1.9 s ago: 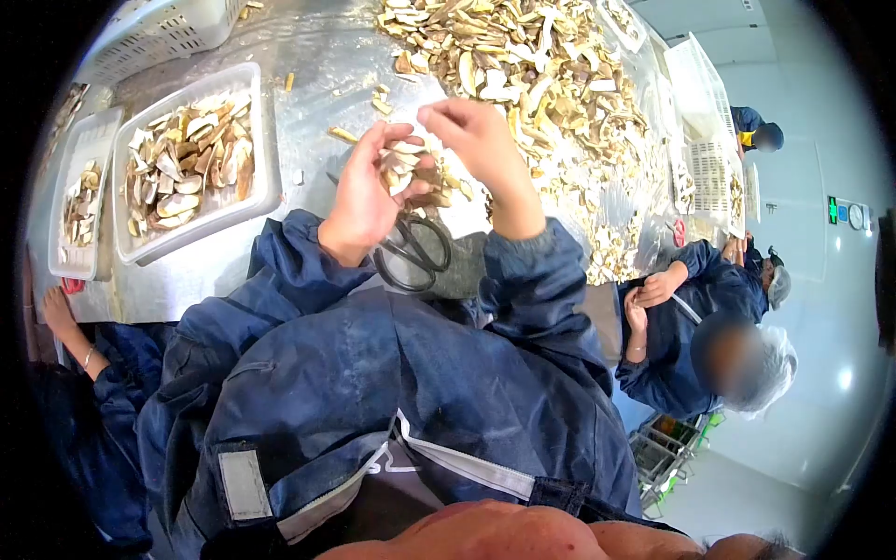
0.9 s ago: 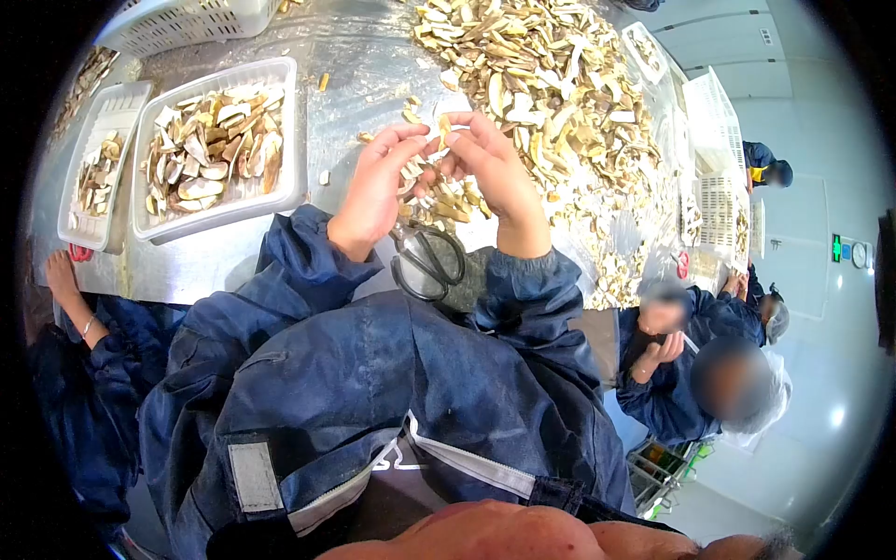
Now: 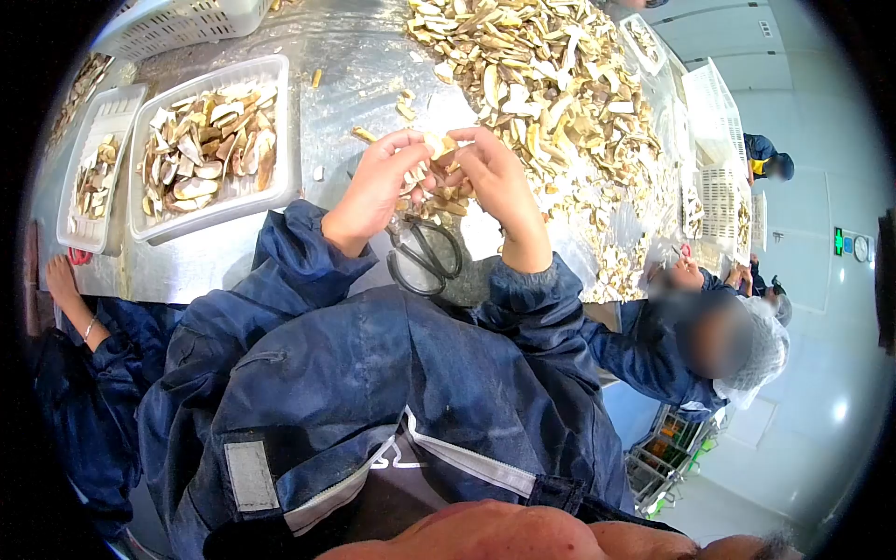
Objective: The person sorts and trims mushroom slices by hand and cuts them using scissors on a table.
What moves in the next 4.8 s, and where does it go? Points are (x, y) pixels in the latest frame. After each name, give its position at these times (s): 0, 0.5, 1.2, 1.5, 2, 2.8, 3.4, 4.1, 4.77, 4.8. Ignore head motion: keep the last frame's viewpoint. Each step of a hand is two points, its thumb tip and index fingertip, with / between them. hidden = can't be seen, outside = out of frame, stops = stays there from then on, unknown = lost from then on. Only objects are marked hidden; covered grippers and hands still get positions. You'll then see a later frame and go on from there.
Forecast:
black-handled scissors: (412, 239) (412, 239) (412, 239) (412, 239) (412, 239) (412, 239) (412, 239) (395, 234) (394, 235) (384, 231)
handful of mushroom slices: (416, 172) (401, 157) (404, 159) (406, 159) (411, 160) (421, 186) (423, 185) (325, 157) hidden hidden
yellow-edged mushroom slice: (437, 143) (412, 134) hidden hidden hidden hidden hidden hidden hidden hidden
small pale mushroom slice: hidden hidden (439, 91) (441, 95) (453, 137) (453, 161) (455, 168) hidden hidden hidden
left hand: (426, 143)/(433, 147) (394, 129)/(408, 135) (396, 125)/(410, 140) (401, 127)/(415, 136) (416, 130)/(425, 135) (451, 169)/(448, 178) (446, 160)/(452, 171) (349, 135)/(357, 130) (283, 179)/(301, 163) (293, 184)/(314, 170)
right hand: (461, 153)/(452, 143) (431, 104)/(442, 105) (440, 92)/(456, 99) (431, 100)/(453, 98) (463, 128)/(458, 132) (455, 156)/(456, 172) (488, 173)/(484, 177) (427, 270)/(433, 239) (412, 264)/(419, 217) (397, 265)/(405, 218)

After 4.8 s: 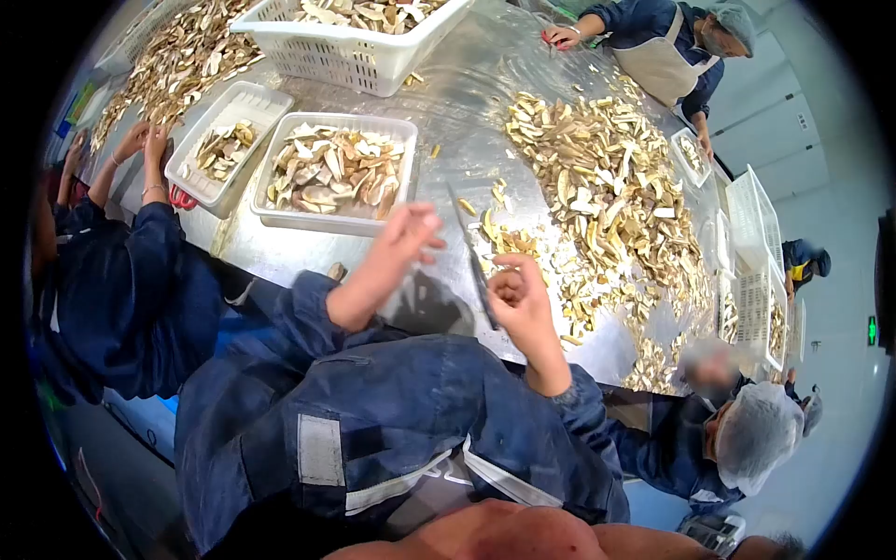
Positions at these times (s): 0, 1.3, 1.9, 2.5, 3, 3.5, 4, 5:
black-handled scissors: (477, 266) (406, 266) (406, 268) (473, 279) (521, 257) (504, 262) (504, 262) (507, 271)
small heap of mushroom trimmings: (512, 241) (535, 237) (550, 276) (627, 356) (647, 353) stops
short white mushroom slice: hidden hidden hidden hidden hidden (561, 264) (465, 233) (453, 245)
broad white mushroom slice: hidden hidden hidden hidden hidden (574, 282) (549, 284) (549, 284)
long narrow mushroom slice: hidden hidden hidden hidden hidden (561, 266) (525, 254) (525, 254)
left hand: (423, 212)/(436, 211) (418, 265)/(418, 274) (419, 265)/(417, 271) (480, 286)/(469, 281) (511, 263)/(523, 242) (553, 281)/(568, 256) (467, 238)/(462, 232) (454, 253)/(456, 253)
right hand: (481, 295)/(493, 262) (462, 186)/(465, 178) (461, 250)/(479, 231) (604, 314)/(610, 312) (627, 277)/(634, 277) (574, 282)/(577, 273) (478, 297)/(485, 289) (494, 280)/(506, 257)

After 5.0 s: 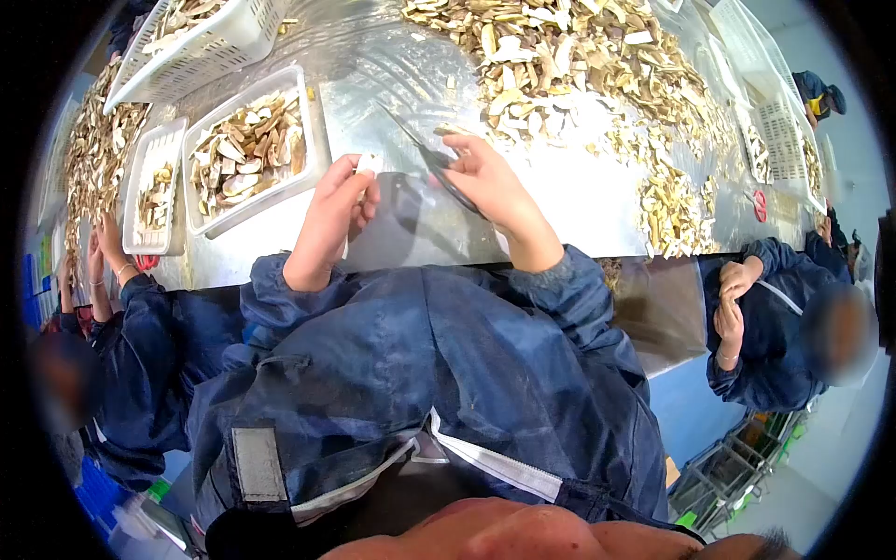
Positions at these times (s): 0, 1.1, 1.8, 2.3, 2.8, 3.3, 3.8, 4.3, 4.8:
black-handled scissors: (437, 164) (550, 196) (562, 187) (506, 221) (501, 224) (545, 216) (558, 210) (557, 208) (549, 213)
short white mushroom slice: (367, 164) (443, 163) hidden hidden hidden hidden hidden hidden hidden
broad white mushroom slice: (486, 161) (486, 161) (459, 163) (448, 180) (477, 190) (470, 192) hidden hidden hidden
long narrow mushroom slice: (451, 132) (451, 132) (451, 132) (451, 132) (451, 132) (451, 132) (479, 132) (464, 139) (473, 153)
left hand: (370, 171)/(377, 169) (459, 165)/(463, 164) (431, 179)/(436, 166) (432, 187)/(436, 171) (450, 173)/(446, 168) (461, 201)/(457, 186) (465, 122)/(471, 120) (458, 139)/(458, 139) (463, 158)/(465, 165)
right hand: (432, 180)/(445, 147) (524, 198)/(529, 200) (537, 195)/(534, 194) (480, 240)/(487, 223) (484, 233)/(495, 220) (528, 226)/(537, 221) (534, 216)/(542, 212) (533, 216)/(540, 211) (528, 229)/(534, 216)

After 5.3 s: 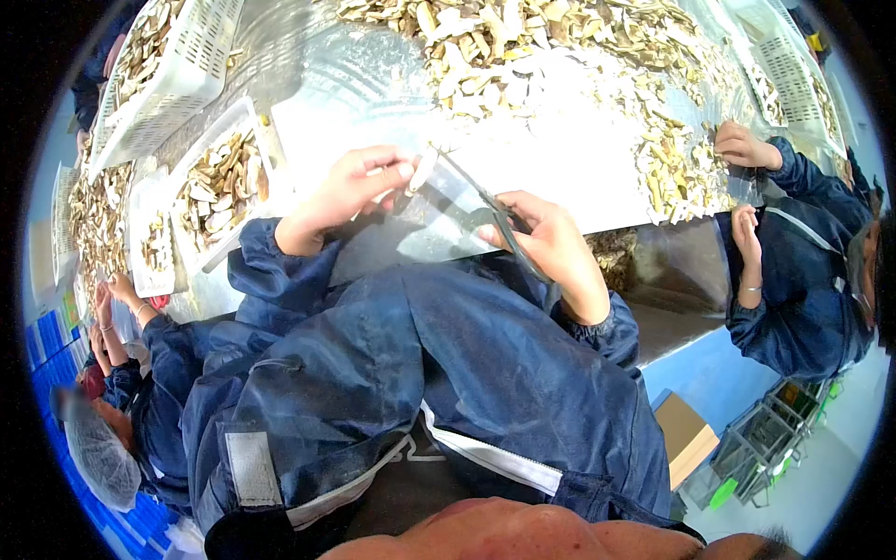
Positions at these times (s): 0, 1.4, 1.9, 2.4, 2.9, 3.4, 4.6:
black-handled scissors: (494, 210) (566, 211) (515, 212) (471, 207) (471, 207) (460, 205) (448, 188)
long narrow mushroom slice: (421, 171) (462, 159) (462, 159) (462, 159) (462, 159) (462, 159) hidden
brown mushroom slice: hidden (445, 81) (396, 107) (408, 178) (426, 184) (426, 178) (371, 188)
thin cream mushroom slice: hidden hidden hidden hidden (501, 101) (446, 139) (393, 157)
left hand: (410, 168)/(420, 169) (458, 87)/(441, 80) (392, 92)/(421, 90) (404, 135)/(425, 141) (432, 145)/(449, 150) (442, 137)/(451, 138) (379, 155)/(384, 151)
right hand: (483, 232)/(493, 210) (568, 244)/(566, 207) (528, 242)/(517, 208) (496, 191)/(497, 180) (507, 109)/(517, 108) (487, 190)/(491, 174) (450, 225)/(462, 176)

